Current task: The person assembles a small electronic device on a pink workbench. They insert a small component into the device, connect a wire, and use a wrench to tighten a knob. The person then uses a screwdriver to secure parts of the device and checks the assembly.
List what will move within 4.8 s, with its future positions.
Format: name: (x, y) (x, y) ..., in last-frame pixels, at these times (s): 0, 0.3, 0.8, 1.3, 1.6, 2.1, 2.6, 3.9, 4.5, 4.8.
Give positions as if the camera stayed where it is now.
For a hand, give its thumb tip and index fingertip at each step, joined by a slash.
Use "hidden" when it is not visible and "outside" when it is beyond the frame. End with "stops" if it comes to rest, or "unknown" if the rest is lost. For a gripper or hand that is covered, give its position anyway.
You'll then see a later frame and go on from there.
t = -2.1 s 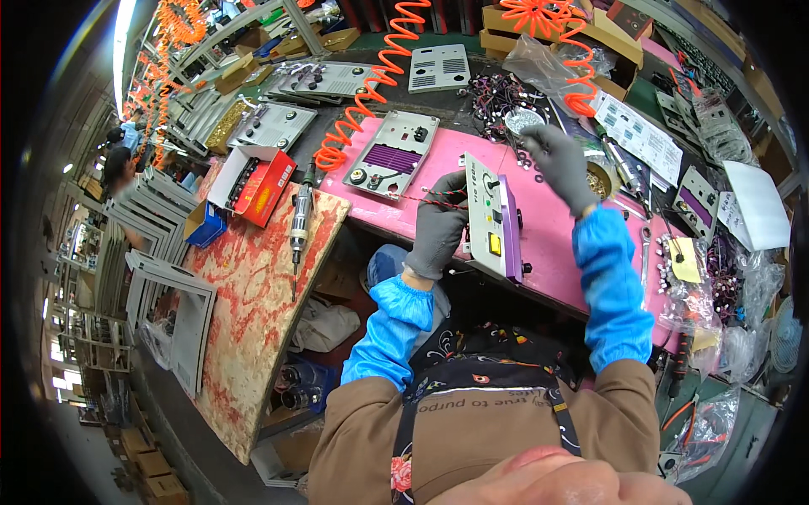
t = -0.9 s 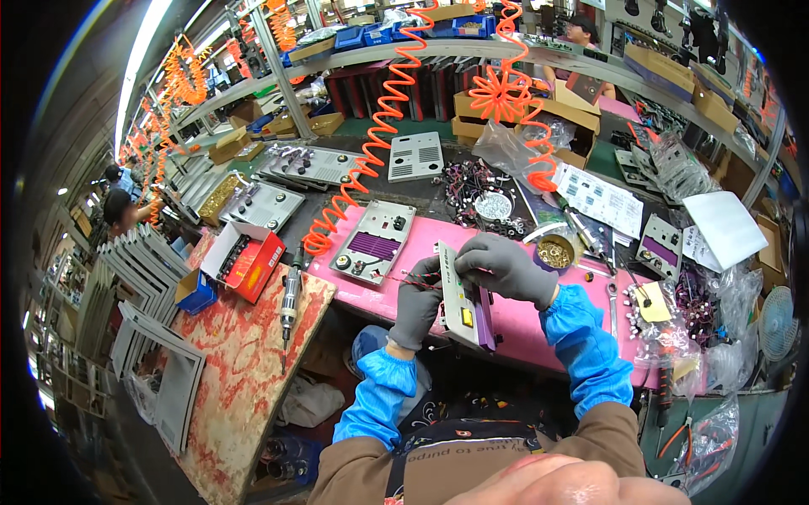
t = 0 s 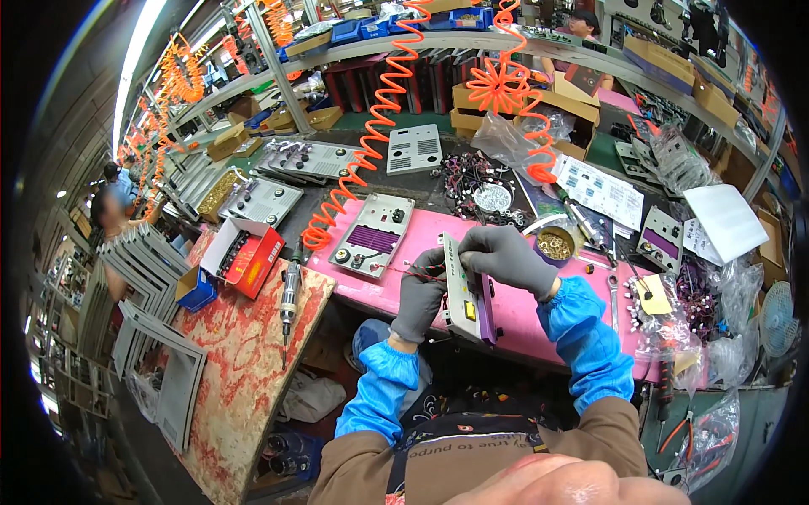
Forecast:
pneumatic nut driver with socket tip: (580, 222) (580, 222) (580, 222) (580, 222) (580, 222) (580, 222) (580, 217) (559, 229) (552, 229) (603, 213)
right hand: (470, 260)/(466, 256) (468, 250)/(467, 239) (463, 242)/(463, 235) (468, 253)/(466, 240) (469, 251)/(469, 240) (474, 236)/(475, 222) (584, 223)/(585, 213) (595, 204)/(588, 192) (584, 205)/(581, 191) (627, 184)/(617, 173)

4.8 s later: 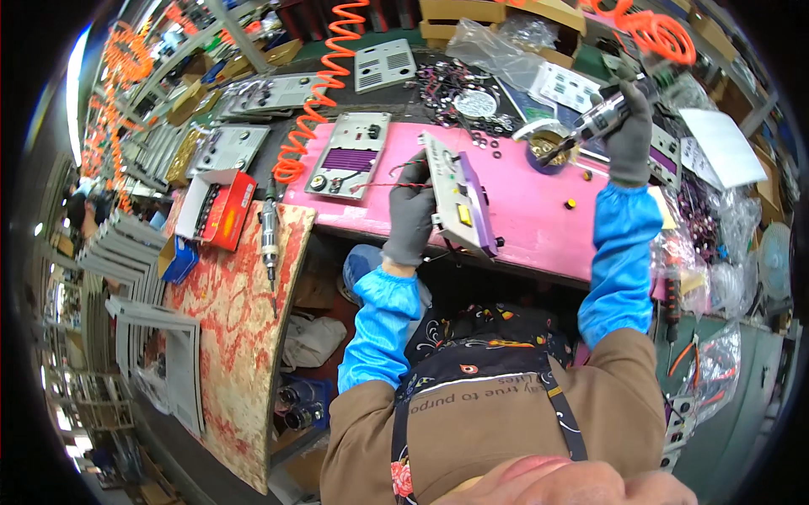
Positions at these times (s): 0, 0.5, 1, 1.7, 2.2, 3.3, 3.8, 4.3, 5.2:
grey control panel with purple grille and yellow switch: (460, 198) (426, 190) (491, 211) stops
pneumatic nut driver with socket tip: (604, 115) (620, 165) (618, 167) stops
black knob with yellow cap: (570, 203) (570, 203) (570, 203) (570, 203) (570, 203) (518, 183) (516, 183) (518, 185) (518, 190)
left hand: (440, 187)/(435, 153) (414, 213)/(412, 196) (460, 171)/(470, 181) (473, 190)/(472, 172) (469, 190)/(468, 174) (470, 191)/(470, 179) (471, 190)/(471, 179) (472, 193)/(468, 180) (471, 196)/(466, 184)
right hand: (629, 88)/(616, 76) (613, 146)/(611, 147) (577, 152)/(580, 137) (505, 175)/(515, 173) (587, 200)/(588, 195) (521, 192)/(513, 181) (522, 191)/(516, 183) (523, 193)/(518, 184) (524, 196)/(521, 189)

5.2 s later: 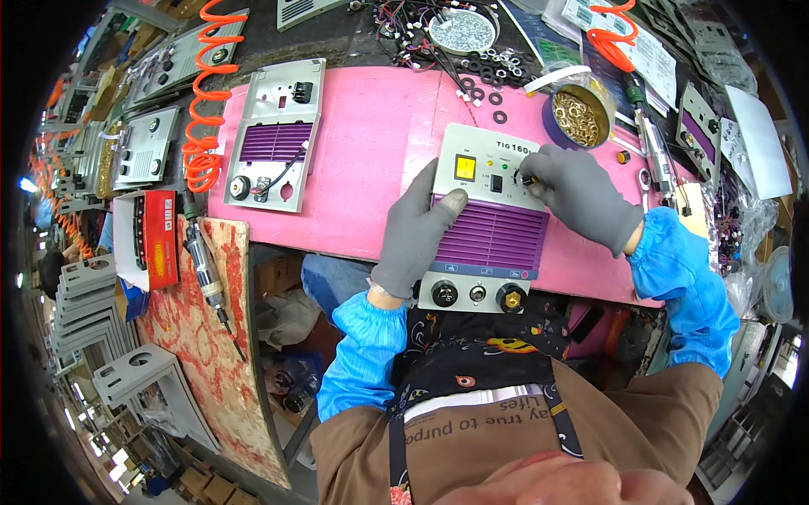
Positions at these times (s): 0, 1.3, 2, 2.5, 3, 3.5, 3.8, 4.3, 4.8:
grey control panel with purple grille and yellow switch: (488, 220) (490, 219) (483, 216) (485, 217) (483, 212) (487, 207) (481, 209) (482, 227) (482, 199)
black knob with yellow cap: (530, 179) (528, 177) (516, 162) (529, 174) (528, 169) (527, 167) (528, 168) (526, 183) (517, 148)
left hand: (461, 196)/(450, 163) (461, 186)/(459, 160) (456, 183)/(460, 159) (459, 183)/(460, 160) (459, 177)/(456, 149) (460, 168)/(468, 149) (457, 172)/(469, 152) (455, 209)/(465, 167) (447, 174)/(470, 155)
right hand: (538, 187)/(535, 177) (537, 187)/(526, 176) (513, 164)/(541, 177) (545, 181)/(541, 158) (553, 189)/(551, 173) (554, 188)/(549, 174) (550, 184)/(546, 168) (549, 202)/(547, 184) (545, 218)/(550, 200)

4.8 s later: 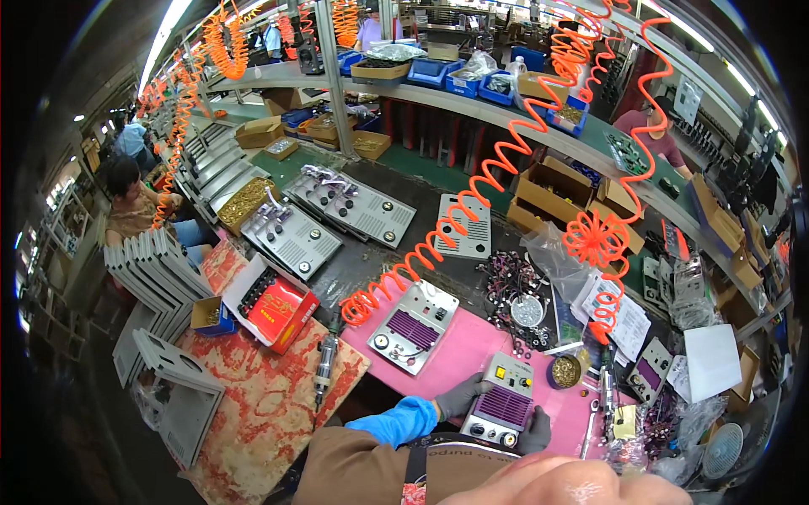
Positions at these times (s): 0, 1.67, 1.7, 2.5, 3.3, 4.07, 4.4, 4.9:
grey control panel with purple grille and yellow switch: (501, 403) (572, 389) (580, 396) (609, 484) outside hidden hidden hidden
left hand: (494, 388)/(504, 381) (566, 432)/(565, 409) (573, 439)/(575, 414) (586, 476)/(584, 475) outside/(568, 499) outside (555, 475)/(555, 464) (378, 341)/(376, 329)
right hand: (530, 420)/(536, 410) (545, 438)/(563, 427) (555, 439)/(569, 430) outside unknown

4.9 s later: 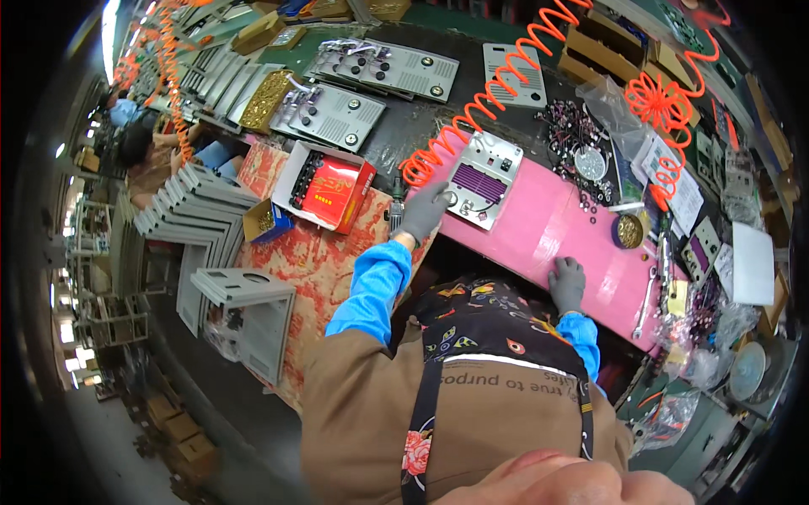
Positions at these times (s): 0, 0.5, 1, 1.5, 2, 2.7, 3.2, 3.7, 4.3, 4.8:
grey panel with purple grille and black wire: (480, 179) (487, 186) (511, 199) stops
small brass and black connector: hidden hidden hidden hidden hidden hidden (585, 234) (549, 252) (569, 246) (556, 236)
left hand: (450, 196)/(445, 183) (460, 187)/(456, 183) (469, 189)/(464, 186) (463, 167)/(452, 159) (465, 173)/(454, 161) (467, 171)/(456, 161) (475, 168)/(470, 157) (559, 248)/(560, 236) (575, 232)/(575, 228) (564, 230)/(560, 226)
right hand: (553, 274)/(558, 260) (551, 280)/(556, 265) (572, 252)/(571, 243) (637, 163)/(640, 159) (653, 96)/(654, 92) (644, 158)/(649, 152) (573, 236)/(578, 233) (558, 250)/(546, 252) (578, 238)/(573, 234) (568, 228)/(553, 245)

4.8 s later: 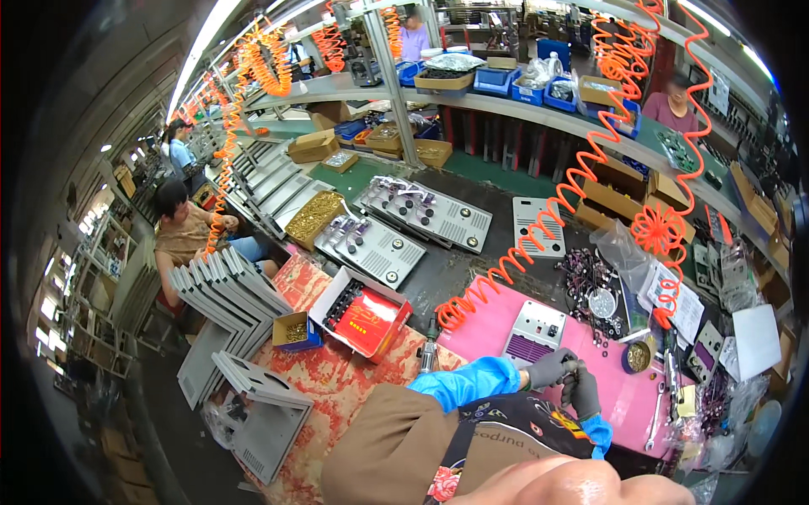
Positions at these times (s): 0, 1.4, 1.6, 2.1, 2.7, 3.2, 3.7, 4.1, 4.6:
small brass and black connector: (571, 370) (574, 377) (576, 371) (579, 369) (575, 364) (580, 362) (579, 361) (586, 359) (569, 382)
left hand: (579, 364)/(575, 361) (578, 360)/(572, 372) (580, 358)/(574, 369) (577, 359)/(574, 370) (578, 358)/(576, 362) (584, 356)/(577, 358) (583, 356)/(577, 348) (586, 352)/(584, 351) (562, 375)/(563, 386)
right hand: (583, 362)/(568, 379) (582, 371)/(572, 384) (581, 373)/(583, 369) (585, 387)/(590, 364) (585, 386)/(592, 364) (585, 387)/(594, 364) (584, 382)/(591, 361) (597, 368)/(594, 366) (574, 394)/(572, 390)

